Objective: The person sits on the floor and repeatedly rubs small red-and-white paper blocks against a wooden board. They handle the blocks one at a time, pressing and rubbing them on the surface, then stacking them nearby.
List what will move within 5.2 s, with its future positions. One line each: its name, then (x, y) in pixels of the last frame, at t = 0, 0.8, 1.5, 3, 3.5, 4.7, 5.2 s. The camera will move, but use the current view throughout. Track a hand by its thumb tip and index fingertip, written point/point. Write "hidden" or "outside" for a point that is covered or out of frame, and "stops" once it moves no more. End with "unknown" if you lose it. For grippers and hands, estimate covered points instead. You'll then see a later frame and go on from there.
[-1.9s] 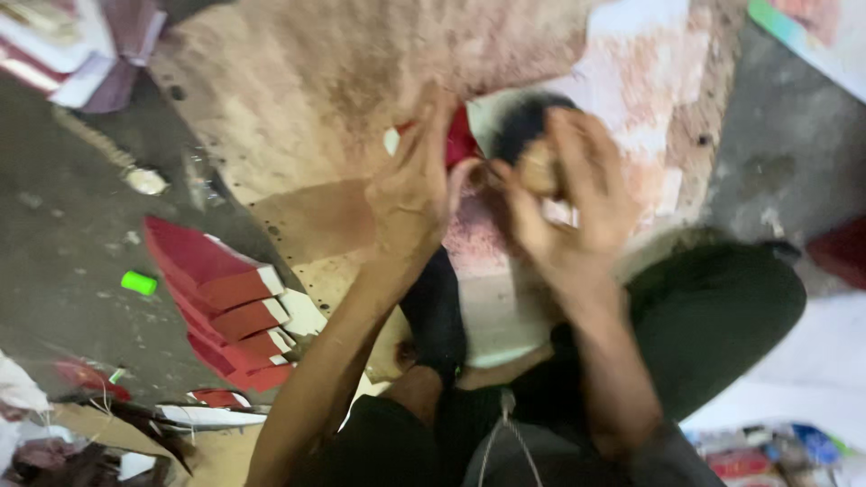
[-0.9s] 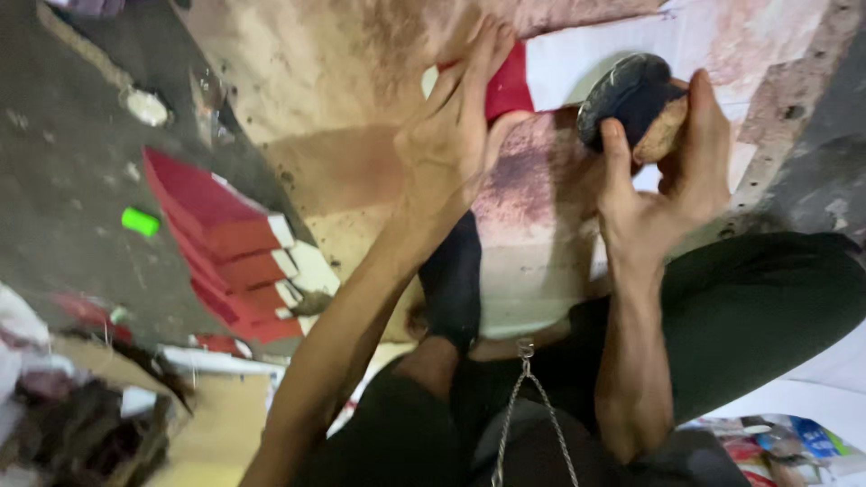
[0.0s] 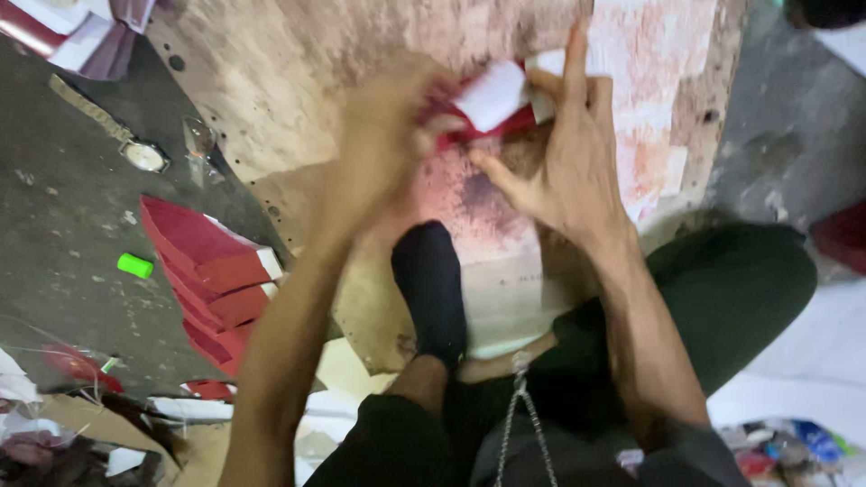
stack of red-and-white paper blanks: (467, 106) (334, 84) stops
stack of red-and-white paper blanks: (558, 78) (542, 86) (468, 216) (458, 204) (460, 207) (483, 210) (475, 201)
left hand: (439, 110)/(429, 77) (509, 86)/(527, 41) (463, 236)/(458, 204) (447, 251)/(441, 210) (453, 254)/(444, 211) (468, 266)/(455, 223) (467, 260)/(454, 217)
right hand: (474, 164)/(587, 50) (708, 82)/(761, 36) (485, 233)/(490, 223) (483, 191)/(495, 171) (484, 194)/(496, 171) (508, 193)/(522, 178) (514, 185)/(527, 172)

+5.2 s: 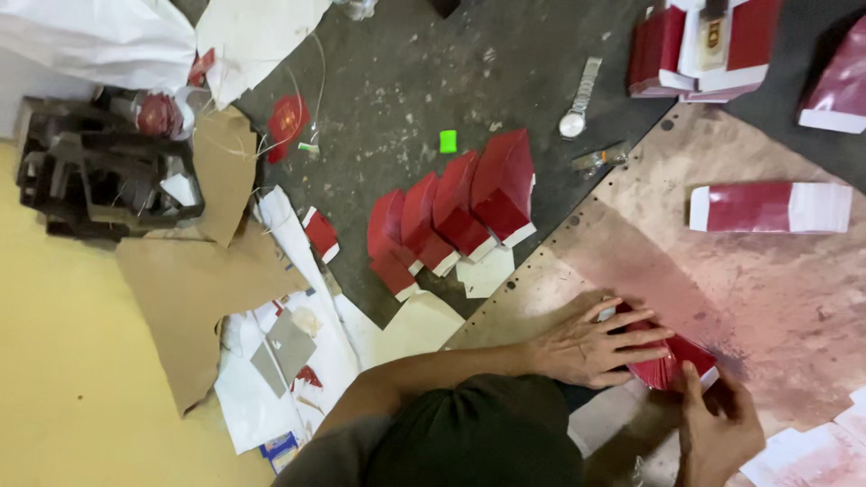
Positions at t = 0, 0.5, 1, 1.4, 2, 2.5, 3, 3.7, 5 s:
stack of red-and-white paper blanks: (663, 354) (661, 342) (662, 351) (658, 342) (662, 349) (662, 351) (658, 332) stops
left hand: (633, 387)/(670, 358) (627, 373)/(664, 342) (625, 378)/(656, 343) (624, 373)/(660, 340) (623, 369)/(657, 334) (622, 367)/(657, 333) (625, 362)/(657, 327) (619, 357)/(649, 329) (620, 355)/(655, 327)
right hand: (699, 381)/(715, 385) (699, 364)/(714, 360) (694, 371)/(701, 367) (686, 366)/(696, 368) (687, 354)/(699, 359) (688, 362)/(701, 356) (685, 343)/(702, 337) (680, 355)/(698, 357) (684, 355)/(700, 349)

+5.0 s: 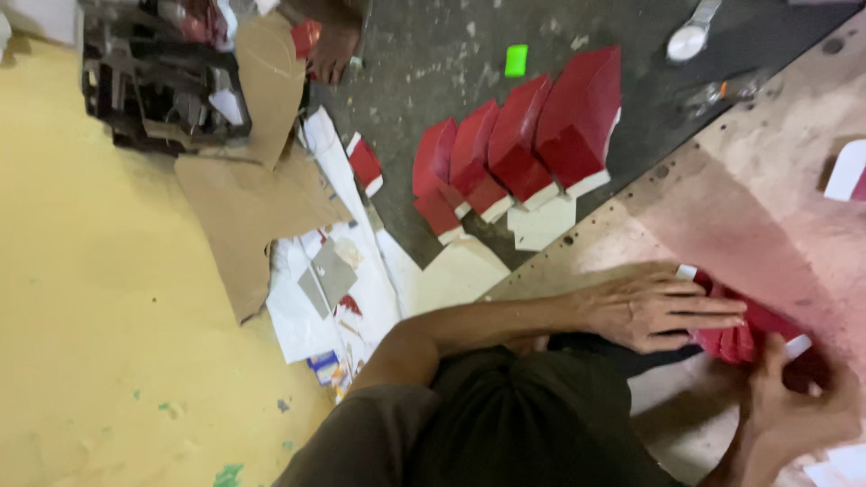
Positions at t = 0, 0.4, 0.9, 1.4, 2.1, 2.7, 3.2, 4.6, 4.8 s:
stack of red-and-white paper blanks: (741, 325) (738, 312) (740, 316) (738, 310) (737, 345) (737, 335) (741, 326) (753, 312) (749, 314)
left hand: (688, 342)/(742, 319) (688, 343)/(741, 321) (695, 348)/(739, 327) (693, 343)/(737, 319) (688, 354)/(732, 333) (693, 344)/(741, 314) (688, 336)/(729, 309) (687, 338)/(725, 304) (683, 338)/(717, 305)
right hand: (771, 354)/(793, 349) (779, 349)/(802, 345) (776, 348)/(804, 346) (769, 337)/(804, 333) (762, 341)/(801, 338) (783, 341)/(837, 333) (781, 334)/(849, 330) (761, 331)/(803, 331) (753, 330)/(796, 333)

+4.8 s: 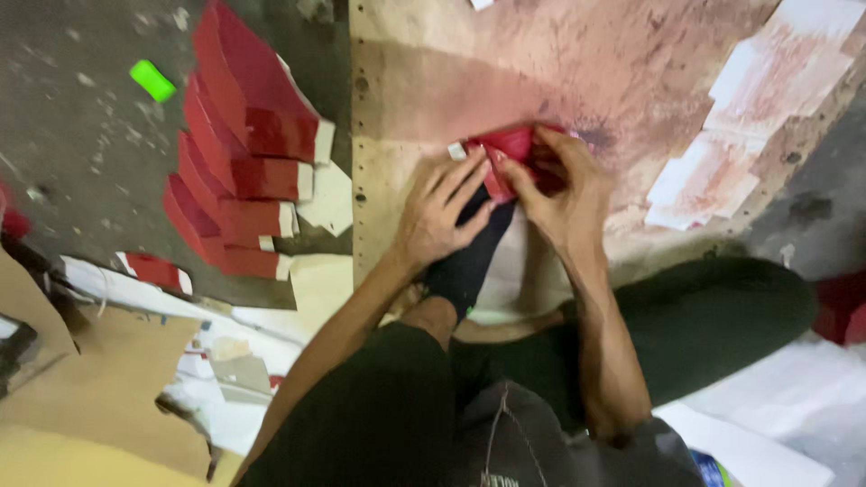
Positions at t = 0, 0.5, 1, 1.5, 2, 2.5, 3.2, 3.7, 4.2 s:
stack of red-and-white paper blanks: (506, 160) (494, 165) (508, 158) (505, 159) (523, 156) (524, 142) (514, 159) (528, 164) (521, 159)
left hand: (489, 213)/(482, 171) (491, 212)/(487, 166) (501, 216)/(494, 178) (499, 208)/(492, 169) (495, 209)/(487, 165) (495, 205)/(481, 153) (478, 190)/(482, 162) (479, 197)/(478, 162) (479, 192)/(473, 170)
right hand: (516, 171)/(540, 148) (526, 165)/(549, 146) (520, 174)/(546, 141) (522, 165)/(540, 144) (527, 165)/(546, 142) (514, 162)/(526, 150) (518, 153)/(535, 138) (501, 176)/(524, 158) (523, 168)/(534, 150)

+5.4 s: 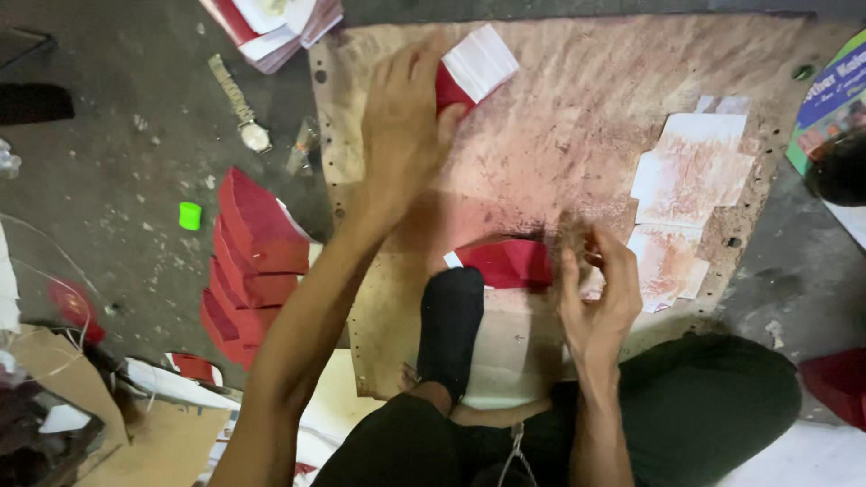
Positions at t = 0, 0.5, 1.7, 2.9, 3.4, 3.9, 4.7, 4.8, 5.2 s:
stack of red-and-white paper blanks: (449, 84) (432, 62) (488, 259) (526, 231) (498, 248) (490, 244) (491, 239) (496, 240) (484, 240)
left hand: (460, 112)/(440, 53) (442, 82)/(414, 44) (482, 240)/(501, 216) (484, 269)/(495, 239) (484, 274)/(491, 239) (484, 278)/(491, 239) (484, 287)/(489, 246) stops
right hand: (574, 244)/(599, 218) (554, 235)/(573, 211) (507, 257)/(527, 254) (750, 275)/(780, 274) (528, 247)/(544, 219) (523, 242)/(534, 235) (525, 243)/(543, 232) (527, 242)/(544, 231) (520, 241)/(536, 228)

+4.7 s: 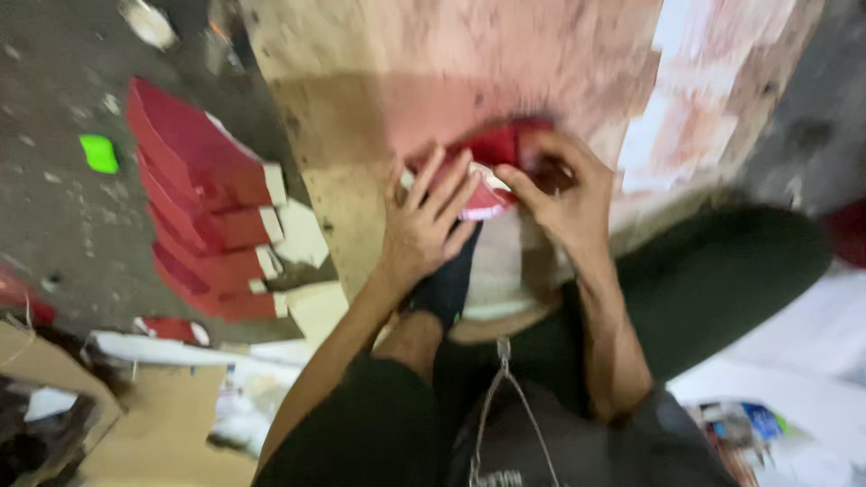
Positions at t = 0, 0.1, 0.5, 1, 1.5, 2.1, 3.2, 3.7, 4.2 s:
stack of red-and-white paper blanks: (482, 173) (488, 175) (489, 172) (489, 177) (477, 168) (484, 180) (484, 176) (473, 171) (459, 149)
left hand: (475, 224)/(478, 176) (475, 223)/(478, 176) (483, 224)/(482, 178) (479, 222)/(476, 173) (474, 219)/(467, 169) (474, 223)/(463, 172) (465, 219)/(461, 174) (462, 219)/(451, 169) (461, 217)/(448, 170)
right hand: (520, 167)/(541, 151) (522, 166)/(543, 150) (515, 166)/(534, 148) (519, 159)/(534, 141) (502, 170)/(523, 149) (504, 165)/(518, 143) (503, 167)/(515, 144) (488, 165)/(502, 145) (486, 167)/(495, 145)

